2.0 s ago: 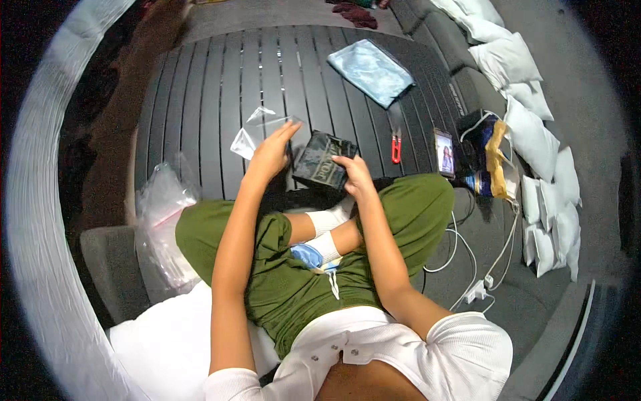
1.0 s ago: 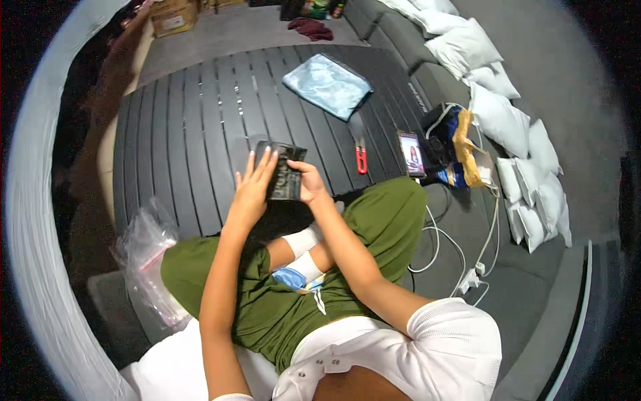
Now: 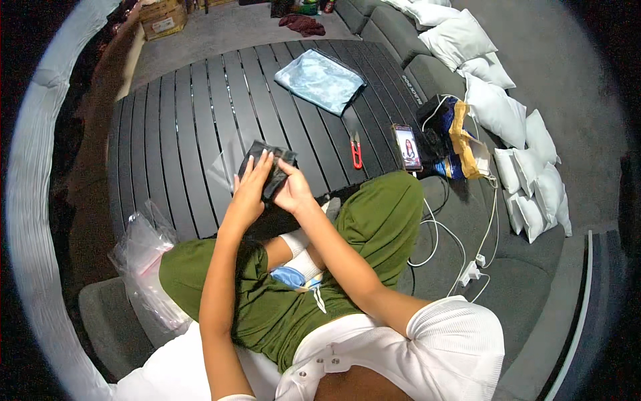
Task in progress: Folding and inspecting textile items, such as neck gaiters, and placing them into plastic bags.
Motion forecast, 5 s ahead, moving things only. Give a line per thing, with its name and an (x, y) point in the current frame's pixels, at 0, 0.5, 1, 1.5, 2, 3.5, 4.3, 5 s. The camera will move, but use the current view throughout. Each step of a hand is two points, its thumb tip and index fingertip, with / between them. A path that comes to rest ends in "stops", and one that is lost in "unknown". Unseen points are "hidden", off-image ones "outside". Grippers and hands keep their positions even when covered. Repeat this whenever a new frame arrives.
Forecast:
dark camouflage folded neck gaiter: (268, 168) (269, 167) (273, 159) (271, 147) (266, 167) (258, 161) (282, 169) (285, 178)
small clear plastic bag: (250, 164) (260, 160) (266, 155) (271, 147) (266, 167) (261, 164) (282, 169) (284, 174)
left hand: (254, 197)/(273, 157) (261, 191)/(274, 165) (286, 192)/(298, 168) (287, 201)/(292, 169) (246, 163)/(236, 145) (243, 166)/(247, 159) (238, 164)/(247, 154) (263, 161)/(267, 157)
right hand: (279, 159)/(266, 155) (276, 176)/(265, 168) (300, 166)/(289, 161) (308, 164)/(293, 156) (282, 179)/(270, 174) (319, 179)/(307, 167) (301, 154)/(300, 148) (308, 149)/(299, 146)

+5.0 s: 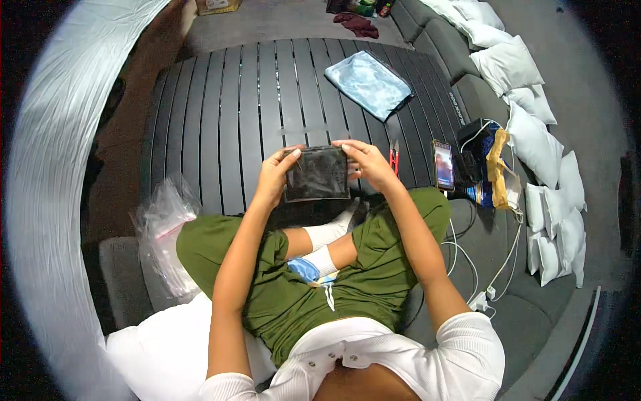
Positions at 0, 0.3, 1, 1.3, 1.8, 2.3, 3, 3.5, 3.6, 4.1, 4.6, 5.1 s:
dark camouflage folded neck gaiter: (317, 173) (307, 170) (300, 167) (303, 173) (312, 176) (312, 172) (314, 179) (318, 183) (317, 183) (317, 183) (317, 185) (303, 184)
small clear plastic bag: (317, 169) (306, 167) (299, 163) (302, 169) (311, 170) (312, 166) (314, 174) (317, 177) (316, 177) (316, 178) (315, 178) (302, 179)
left hand: (298, 153)/(303, 150) (279, 149)/(289, 145) (266, 142)/(275, 137) (277, 148)/(286, 145) (289, 153)/(296, 147) (287, 147)/(295, 142) (282, 145)/(291, 142) (283, 146)/(293, 144) (282, 146)/(292, 144) (283, 148)/(295, 144) stops
right hand: (344, 149)/(335, 144) (336, 164)/(331, 149) (331, 182)/(326, 159) (331, 178)/(321, 153) (336, 152)/(328, 141) (339, 147)/(329, 142) (342, 147)/(331, 143) (344, 147)/(332, 141) (343, 147)/(332, 140) (345, 148)/(334, 141) (346, 147)/(334, 141) (324, 143)/(326, 135)

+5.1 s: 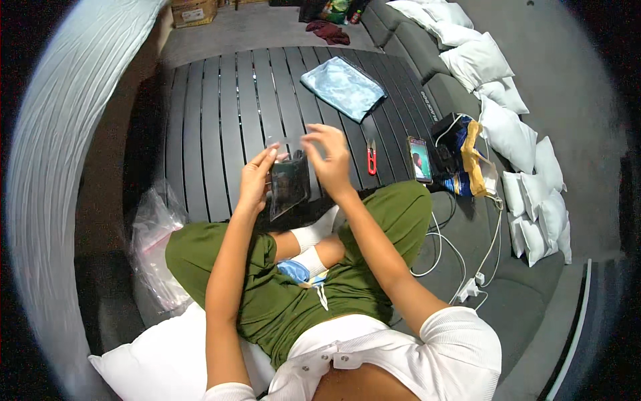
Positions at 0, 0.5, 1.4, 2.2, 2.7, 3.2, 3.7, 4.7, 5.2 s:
dark camouflage folded neck gaiter: (289, 184) (286, 186) (288, 189) (247, 164) (253, 165) (285, 175) (286, 178) stops
small clear plastic bag: (288, 179) (286, 183) (288, 186) (247, 161) (252, 161) (284, 170) (286, 172) (285, 166) (286, 173)
left hand: (273, 152)/(281, 148) (277, 156)/(280, 149) (281, 160)/(286, 152) (228, 139)/(231, 130) (233, 143)/(237, 132) (263, 146)/(270, 139) (250, 142)/(243, 138) (286, 174)/(278, 155) (264, 155)/(251, 144)
right hand: (309, 143)/(310, 135) (281, 148)/(283, 143) (305, 128)/(300, 130) (288, 209)/(288, 209) (308, 221)/(311, 218) (335, 182)/(336, 182) (319, 159)/(320, 147) (290, 177)/(289, 157) (300, 154)/(311, 146)

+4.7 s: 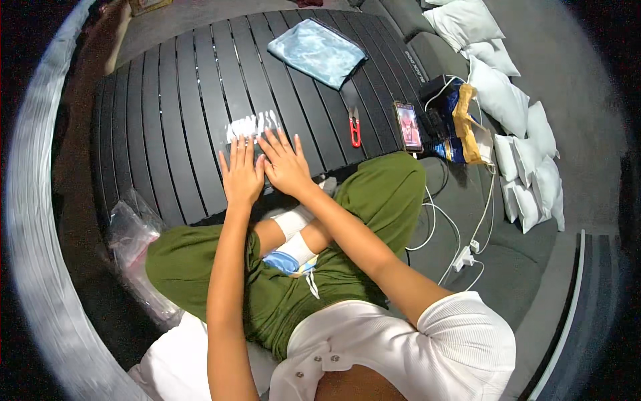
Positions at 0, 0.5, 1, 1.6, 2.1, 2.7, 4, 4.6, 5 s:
dark camouflage folded neck gaiter: (260, 160) (263, 163) (267, 165) (270, 160) (271, 160) (273, 157) (278, 162) stops
small clear plastic bag: (258, 148) (261, 156) (266, 159) (270, 158) (271, 157) (273, 155) (277, 158) stops
left hand: (260, 157)/(249, 138) (234, 140)/(218, 129) (241, 139)/(229, 138) (245, 143)/(240, 131) (244, 137)/(249, 128) (246, 135)/(251, 130) (245, 138)/(241, 139) (239, 132)/(240, 133) (241, 133)/(242, 131)
right hand: (265, 161)/(261, 138) (274, 133)/(286, 122) (272, 132)/(277, 130) (289, 126)/(286, 123) (289, 136)/(282, 123) (296, 123)/(288, 121) (291, 126)/(287, 125) (291, 119)/(289, 121) (292, 120)/(290, 119)

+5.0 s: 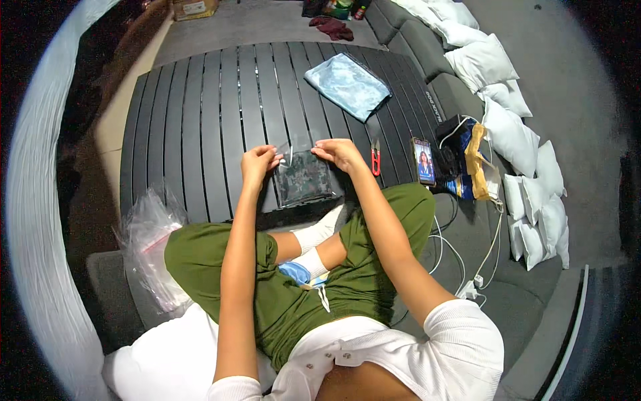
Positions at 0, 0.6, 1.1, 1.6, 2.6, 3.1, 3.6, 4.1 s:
left hand: (273, 148)/(274, 147) (273, 147)/(274, 148) (274, 146)/(274, 147) (272, 146)/(273, 146) (271, 147)/(270, 148) (270, 148)/(270, 148) (271, 158)/(267, 157) (268, 168)/(269, 162)
right hand: (321, 144)/(318, 143) (324, 145)/(321, 145) (324, 143)/(321, 144) (325, 144)/(321, 143) (323, 146)/(321, 142) (326, 145)/(323, 144) (324, 150)/(324, 149) (329, 157)/(326, 153)

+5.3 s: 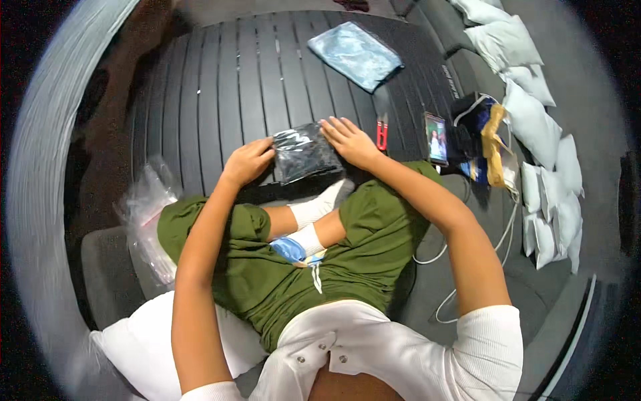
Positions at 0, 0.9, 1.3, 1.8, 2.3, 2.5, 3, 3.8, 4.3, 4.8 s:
dark camouflage folded neck gaiter: (306, 153) (302, 156) (302, 155) (303, 155) (301, 149) (301, 149) (301, 149) (303, 157) (296, 116) (297, 149)
small clear plastic bag: (306, 153) (302, 156) (302, 155) (303, 155) (301, 149) (301, 149) (301, 149) (303, 157) (296, 116) (297, 149)
left hand: (269, 156)/(271, 152) (267, 150)/(268, 146) (267, 152)/(267, 148) (265, 151)/(266, 147) (301, 145)/(291, 126) (300, 149)/(289, 129) (300, 150)/(283, 129) (278, 145)/(263, 140) (269, 123)/(267, 117) (274, 143)/(268, 131)
right hand: (338, 143)/(326, 128) (338, 150)/(324, 132) (336, 153)/(323, 132) (337, 151)/(324, 131) (303, 149)/(301, 124) (303, 153)/(303, 126) (302, 153)/(316, 121) (317, 139)/(325, 126) (332, 116)/(334, 102) (316, 140)/(315, 127)

